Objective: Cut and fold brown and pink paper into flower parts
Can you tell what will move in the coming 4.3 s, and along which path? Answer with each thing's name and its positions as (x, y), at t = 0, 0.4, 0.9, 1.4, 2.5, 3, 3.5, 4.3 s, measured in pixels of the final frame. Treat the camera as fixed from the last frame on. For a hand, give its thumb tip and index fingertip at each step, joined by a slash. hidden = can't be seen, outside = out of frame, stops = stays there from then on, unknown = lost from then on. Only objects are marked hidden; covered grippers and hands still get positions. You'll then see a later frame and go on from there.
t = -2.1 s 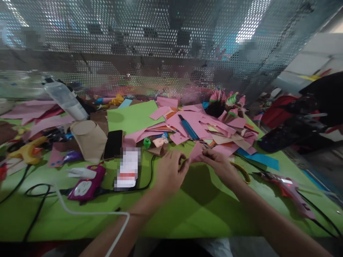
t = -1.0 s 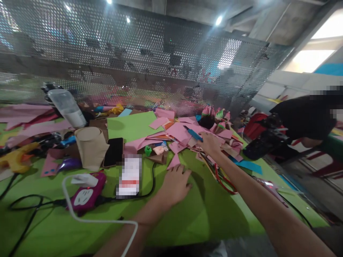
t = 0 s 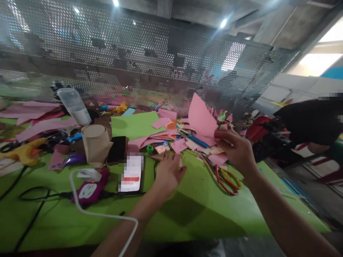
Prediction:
large pink paper sheet: (203, 119) (200, 208) (194, 205) (194, 189) (198, 185) (199, 182) (198, 182) (198, 185)
left hand: (182, 167)/(181, 158) (165, 198)/(174, 175) (192, 255)/(201, 223) (190, 209)/(190, 213) (183, 199)/(184, 189) stops
right hand: (215, 137)/(208, 136) (221, 203)/(211, 204) (220, 206)/(209, 204) (219, 204)/(212, 196) (222, 207)/(211, 196) (226, 211)/(213, 199) (228, 212)/(212, 201) (226, 212)/(210, 202)

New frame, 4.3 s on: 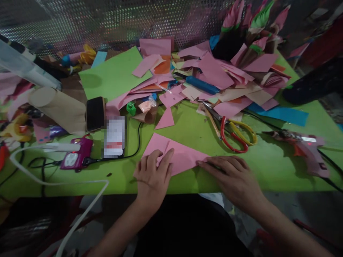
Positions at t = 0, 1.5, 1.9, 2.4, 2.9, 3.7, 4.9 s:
large pink paper sheet: (173, 156) (167, 158) (167, 161) (168, 167) (175, 139) (181, 120) (186, 146)
left hand: (168, 162)/(172, 152) (153, 193)/(162, 180) (155, 198)/(159, 182) (150, 195)/(157, 183) (144, 161)/(123, 135) (160, 119)/(161, 120) (167, 129)/(168, 113)
right hand: (217, 172)/(199, 163) (213, 176)/(199, 166) (186, 157)/(184, 146) (176, 156)/(177, 150) (184, 137)/(187, 122) (191, 116)/(191, 106) (172, 126)/(172, 127)

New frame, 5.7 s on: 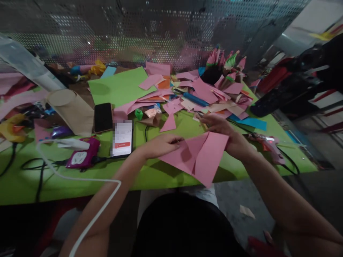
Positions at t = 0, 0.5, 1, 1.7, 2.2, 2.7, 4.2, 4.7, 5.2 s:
large pink paper sheet: (199, 156) (188, 163) (184, 156) (183, 149) (181, 148) (183, 149) (175, 147) (179, 152) (180, 152)
left hand: (183, 146)/(187, 147) (183, 143)/(192, 141) (179, 173)/(180, 164) (170, 158)/(173, 141) (196, 182)/(195, 162) (191, 181)/(194, 162) (177, 175)/(183, 159) (176, 164)/(180, 145) (176, 164)/(182, 145)

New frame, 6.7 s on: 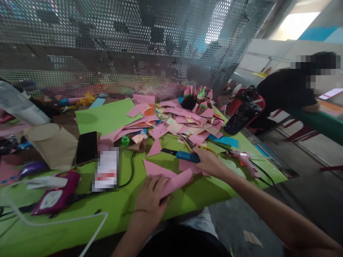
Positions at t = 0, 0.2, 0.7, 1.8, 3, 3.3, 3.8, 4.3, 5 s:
blue utility knife: (186, 156) (187, 160) (192, 144) (217, 184) (220, 186) (219, 186) (222, 189) (216, 196) (213, 200)
pink paper strip: (189, 166) (189, 168) (195, 161) (179, 128) stops
left hand: (167, 193)/(170, 180) (167, 193)/(170, 180) (170, 194)/(171, 182) (170, 193)/(171, 192) (168, 185)/(178, 174) (179, 197)/(188, 191) (191, 213)/(191, 186) (192, 215)/(190, 186) (171, 196)/(182, 184)
right hand: (200, 164)/(192, 158) (200, 166)/(193, 160) (199, 151)/(195, 146) (219, 186)/(211, 178) (223, 187)/(213, 180) (223, 187)/(213, 180) (225, 190)/(216, 183) (223, 199)/(214, 190) (220, 205)/(210, 195)

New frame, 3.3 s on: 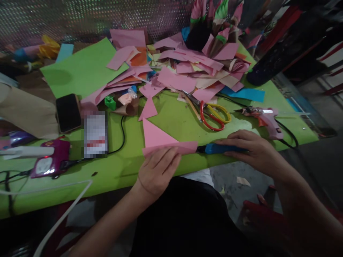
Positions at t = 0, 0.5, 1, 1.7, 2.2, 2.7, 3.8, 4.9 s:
large pink paper sheet: (163, 141) (163, 141) (163, 140) (165, 142) (166, 142) (165, 142) (162, 141) (156, 141)
blue utility knife: (221, 148) (223, 151) (216, 159) (211, 163) (204, 165) (200, 165) (185, 169) (189, 75)
left hand: (172, 162)/(183, 156) (185, 173)/(187, 150) (187, 175)/(187, 149) (165, 160)/(178, 148) (178, 169)/(179, 145) (163, 156)/(174, 146) (163, 156)/(174, 147) (168, 157)/(172, 131)
right hand: (225, 150)/(215, 143) (228, 153)/(217, 146) (223, 162)/(214, 153) (218, 167)/(208, 158) (210, 170)/(202, 160) (207, 170)/(199, 160) (192, 174)/(184, 164) (189, 77)/(190, 70)

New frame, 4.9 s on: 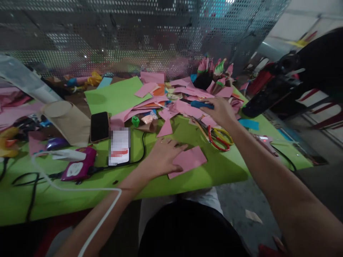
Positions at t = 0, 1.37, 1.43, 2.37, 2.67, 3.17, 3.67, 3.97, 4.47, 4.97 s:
large pink paper sheet: (173, 154) (178, 140) (178, 139) (186, 131) (177, 142) (181, 166) (180, 159) stops
rectangular pink paper offcut: (192, 159) (199, 110) stops
left hand: (183, 170)/(187, 147) (172, 130)/(172, 136) (172, 130)/(172, 135) unknown
right hand: (201, 106)/(201, 101) (205, 103)/(205, 99) (198, 110)/(194, 112) (196, 120)/(198, 128) (192, 141)/(187, 119) (198, 173)/(184, 168) (199, 163)/(193, 165) (194, 154)/(193, 158) (192, 151)/(188, 144) (192, 152)/(188, 151)

